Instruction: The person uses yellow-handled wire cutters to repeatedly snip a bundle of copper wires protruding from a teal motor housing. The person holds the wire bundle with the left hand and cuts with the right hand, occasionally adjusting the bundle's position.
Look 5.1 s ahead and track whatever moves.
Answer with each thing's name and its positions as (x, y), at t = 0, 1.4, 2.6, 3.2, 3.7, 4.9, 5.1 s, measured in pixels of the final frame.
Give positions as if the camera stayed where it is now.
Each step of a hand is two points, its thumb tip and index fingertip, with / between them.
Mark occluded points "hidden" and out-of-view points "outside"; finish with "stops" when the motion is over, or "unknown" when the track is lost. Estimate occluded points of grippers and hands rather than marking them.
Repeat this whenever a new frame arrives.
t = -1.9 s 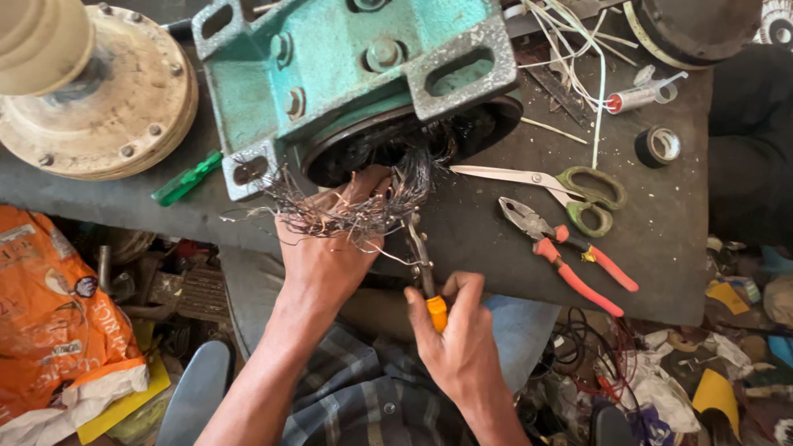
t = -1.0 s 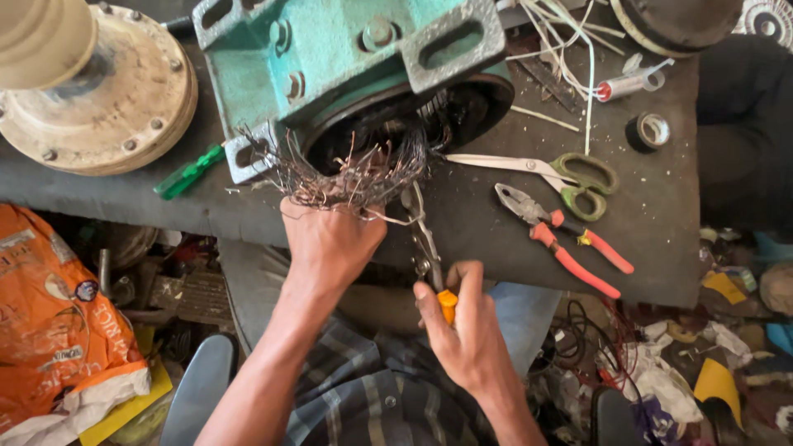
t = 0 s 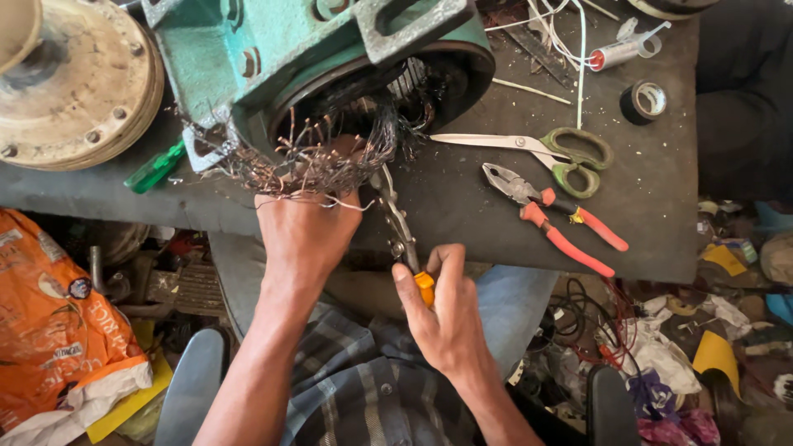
yellow-handled wire cutters: (406, 244) (404, 242) (405, 241) (407, 243) (420, 243) (431, 241) (437, 246)
bundle of copper wires: (312, 171) (310, 180) (310, 183) (313, 184) (338, 187) (342, 184) (347, 188)
teal motor housing: (320, 47) (315, 50) (315, 50) (316, 55) (328, 53) (332, 48) (338, 54)
left hand: (344, 166)/(355, 142) (343, 167)/(351, 148) (347, 170)/(358, 147) (349, 175)/(354, 156) (356, 188)/(344, 161) (339, 178)/(339, 159) (353, 181)/(344, 153)
right hand: (400, 268)/(430, 268) (396, 267)/(427, 269) (398, 267)/(426, 267) (397, 268)/(425, 269) (411, 268)/(443, 265) (425, 264)/(452, 263) (430, 273)/(451, 272)

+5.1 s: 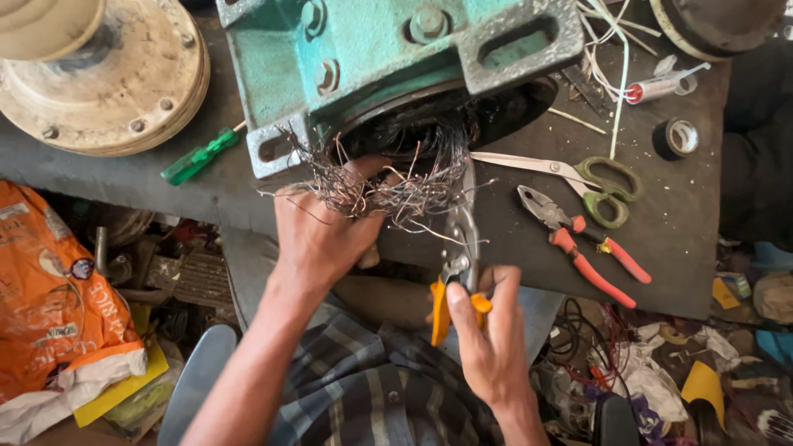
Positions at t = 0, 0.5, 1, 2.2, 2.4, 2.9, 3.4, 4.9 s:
yellow-handled wire cutters: (462, 258) (443, 264) (436, 256) (433, 256) (435, 258) (432, 254) (440, 260) (445, 263)
bundle of copper wires: (384, 192) (382, 189) (366, 193) (369, 197) (374, 194) (368, 196) (376, 194) (369, 188)
right hand: (456, 284)/(473, 284) (441, 296)/(462, 294) (430, 280)/(451, 280) (417, 278)/(444, 282) (427, 282)/(451, 284) (417, 274)/(445, 277) (429, 279)/(453, 285) (443, 293)/(456, 296)

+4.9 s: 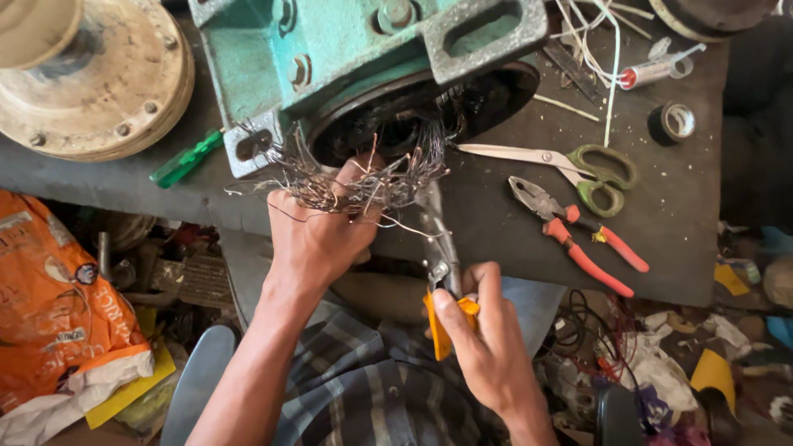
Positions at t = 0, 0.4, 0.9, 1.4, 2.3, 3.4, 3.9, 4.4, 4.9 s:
yellow-handled wire cutters: (442, 261) (450, 257) (429, 251) (430, 248) (434, 248) (449, 253) (426, 256) (423, 257) (415, 275)
bundle of copper wires: (363, 190) (382, 193) (364, 182) (365, 187) (354, 198) (364, 196) (372, 206) (361, 210) (356, 212)
teal motor housing: (369, 56) (387, 63) (379, 70) (375, 66) (369, 66) (377, 65) (382, 75) (378, 74) (372, 69)
left hand: (378, 188)/(374, 163) (373, 201)/(390, 147) (381, 191)/(381, 145) (388, 193)/(373, 138) (386, 175)/(382, 169) (389, 186)/(378, 151) (384, 196)/(379, 159) (382, 194)/(373, 165) (379, 177)/(381, 162)
right hand: (441, 291)/(455, 294) (445, 277)/(465, 287) (417, 270)/(441, 266) (419, 267)/(445, 265) (427, 272)/(449, 274) (446, 274)/(473, 275) (412, 276)/(449, 279) (408, 286)/(447, 279) (400, 297)/(424, 282)

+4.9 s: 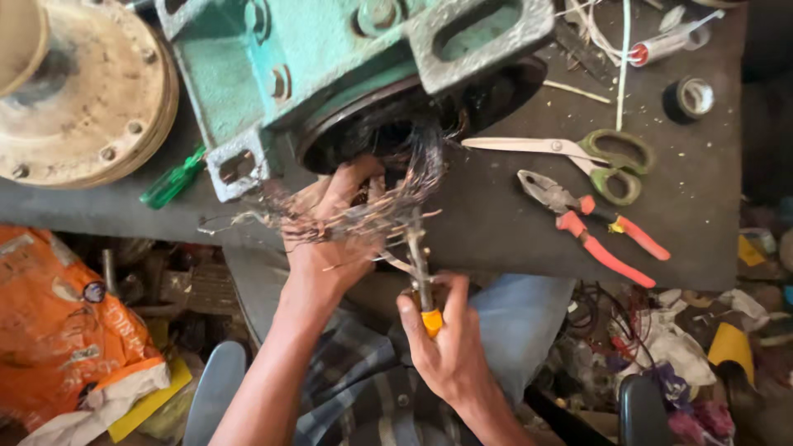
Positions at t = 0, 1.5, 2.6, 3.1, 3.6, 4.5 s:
yellow-handled wire cutters: (420, 275) (429, 248) (427, 263) (435, 266) (435, 271) (428, 266)
bundle of copper wires: (353, 218) (362, 202) (340, 234) (348, 240) (344, 253) (341, 257)
teal motor housing: (359, 59) (355, 29) stops
left hand: (375, 178)/(375, 163) (383, 204)/(384, 163) (383, 183)/(385, 164) stops
right hand: (405, 300)/(430, 282) (414, 269)/(450, 270) (405, 278)/(452, 274) (426, 293)/(448, 287) (430, 293)/(447, 287) (416, 285)/(444, 282)

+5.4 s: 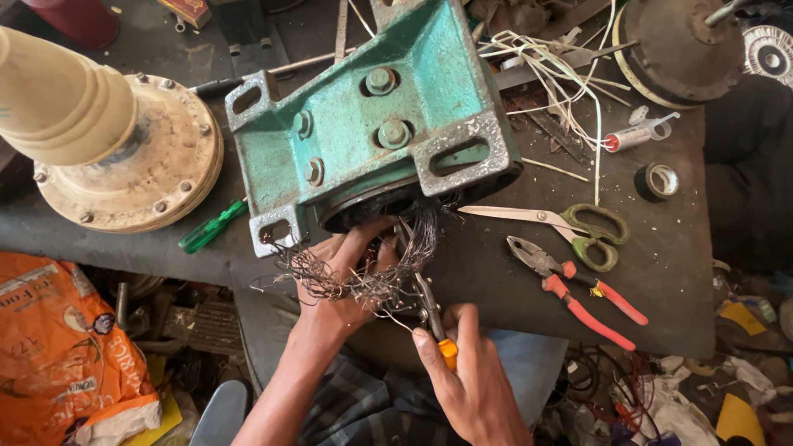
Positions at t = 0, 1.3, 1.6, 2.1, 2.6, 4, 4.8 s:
yellow-handled wire cutters: (431, 312) (433, 321) (433, 311) (433, 318) (441, 313) (508, 340) (490, 344)
bundle of copper wires: (363, 282) (358, 286) (356, 282) (350, 279) (356, 274) (351, 269) (350, 263)
teal motor housing: (374, 126) (374, 126) (374, 126) (374, 126) (374, 126) (362, 138) (363, 127)
left hand: (389, 243)/(387, 220) (388, 249)/(379, 239) (389, 249)/(379, 236) (389, 249)/(376, 239) (387, 255)/(376, 232) (395, 241)/(406, 258) (382, 249)/(394, 252)
right hand: (422, 332)/(442, 322) (424, 346)/(445, 340) (427, 332)/(450, 331) (429, 348)/(446, 345) (441, 346)/(442, 336) (509, 375)/(509, 363) (501, 388)/(501, 369)

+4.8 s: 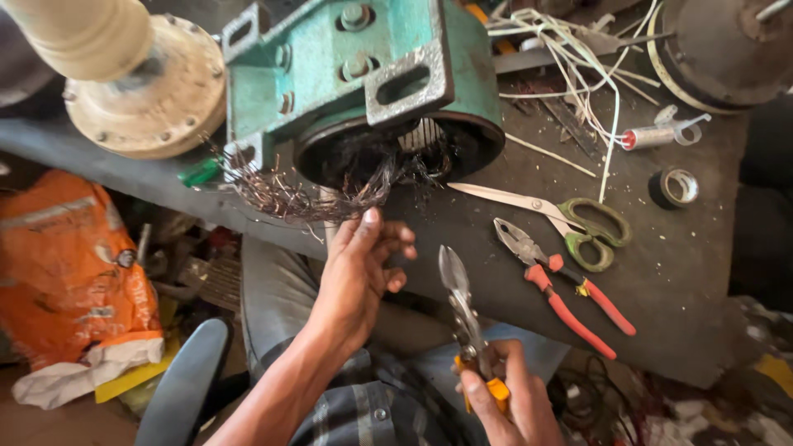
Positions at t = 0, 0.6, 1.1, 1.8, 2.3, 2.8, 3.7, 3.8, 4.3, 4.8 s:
yellow-handled wire cutters: (470, 332) (479, 319) (454, 250) (447, 259) (439, 273) (451, 286) (461, 299) (469, 298) (471, 320) (447, 322)
bundle of copper wires: (316, 204) (301, 217) (288, 208) (282, 209) (292, 216) (264, 207) (264, 207) (264, 207) (264, 207) (272, 203)
left hand: (368, 212)/(382, 219) (368, 230)/(375, 248) (362, 223)/(376, 224) (360, 218)/(370, 233) (364, 224)/(375, 237) (390, 241)/(404, 258) (393, 255)/(409, 272) (408, 280)/(416, 300) (397, 325)/(397, 284) (360, 222)/(367, 184)
right hand: (471, 377)/(477, 359) (478, 353)/(505, 327) (460, 285)/(494, 238) (453, 289)/(485, 256) (438, 309)/(470, 306) (449, 319)/(485, 315) (466, 327)/(499, 316) (469, 329)/(501, 320) (469, 359)/(498, 339) (436, 354)/(458, 338)

